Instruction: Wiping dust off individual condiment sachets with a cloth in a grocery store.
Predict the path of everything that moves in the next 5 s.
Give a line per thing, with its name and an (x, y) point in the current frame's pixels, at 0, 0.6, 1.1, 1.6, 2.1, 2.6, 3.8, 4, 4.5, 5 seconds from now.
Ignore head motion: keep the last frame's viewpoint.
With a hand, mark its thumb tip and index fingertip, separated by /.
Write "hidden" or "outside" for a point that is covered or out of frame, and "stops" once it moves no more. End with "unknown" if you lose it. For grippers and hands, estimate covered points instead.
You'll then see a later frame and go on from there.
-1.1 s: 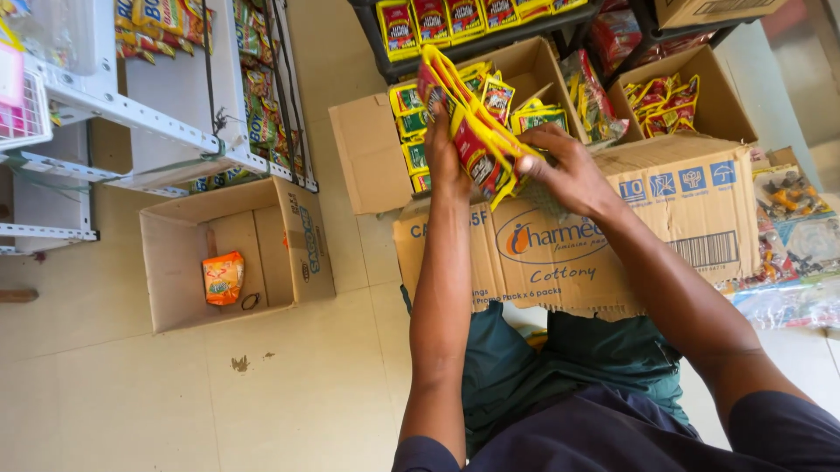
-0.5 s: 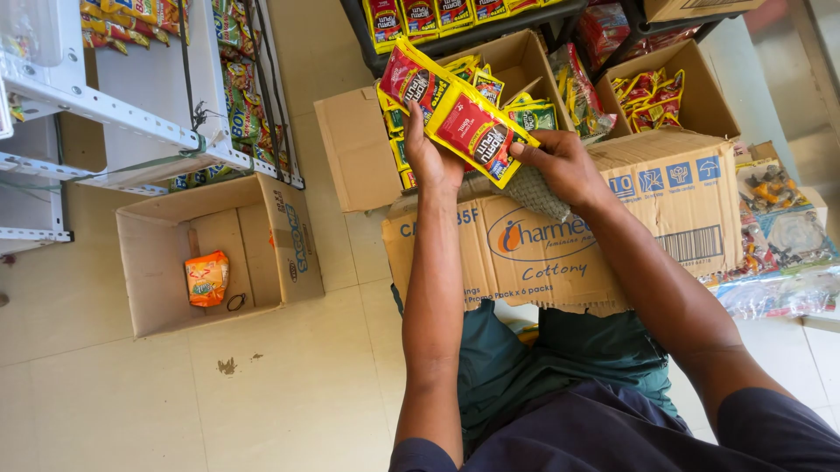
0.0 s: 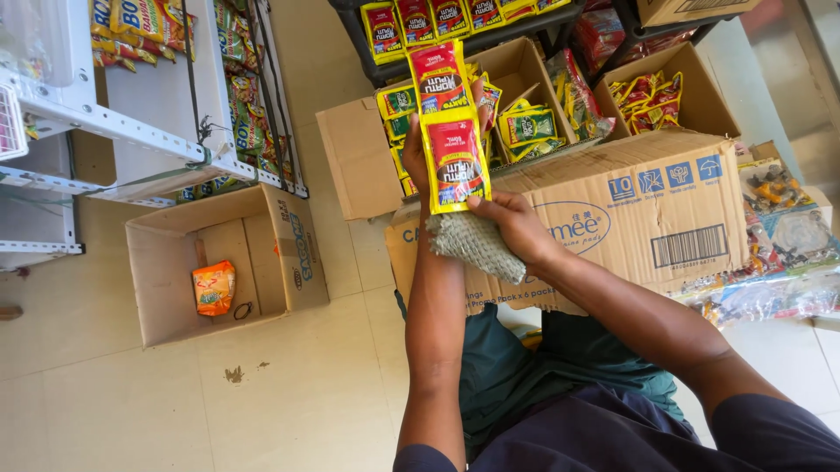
bunch of red and yellow sachets: (446, 125) (451, 134) (451, 118) (471, 135) (464, 135) (404, 131) (389, 139) (395, 128) (424, 126) (504, 105)
grey-green cloth: (475, 244) (430, 139) (445, 180) (464, 68) (478, 108) (503, 192) (486, 205) (482, 198) (490, 197) (556, 143)
left hand: (404, 115)/(447, 77) (413, 124)/(443, 103) (417, 110)/(463, 88) (437, 110)/(460, 89) (438, 113)/(459, 100) (371, 129)/(387, 89) (357, 131)/(359, 97) (366, 132)/(357, 96) (396, 133)/(406, 87) (450, 122)/(462, 110)
right hand: (478, 197)/(463, 206) (460, 151)/(443, 118) (481, 189)/(445, 165) (489, 69)/(469, 38) (505, 113)/(477, 79) (474, 130)/(463, 167) (446, 152)/(439, 156) (452, 148)/(438, 151) (470, 138)/(458, 133) (531, 106)/(527, 110)

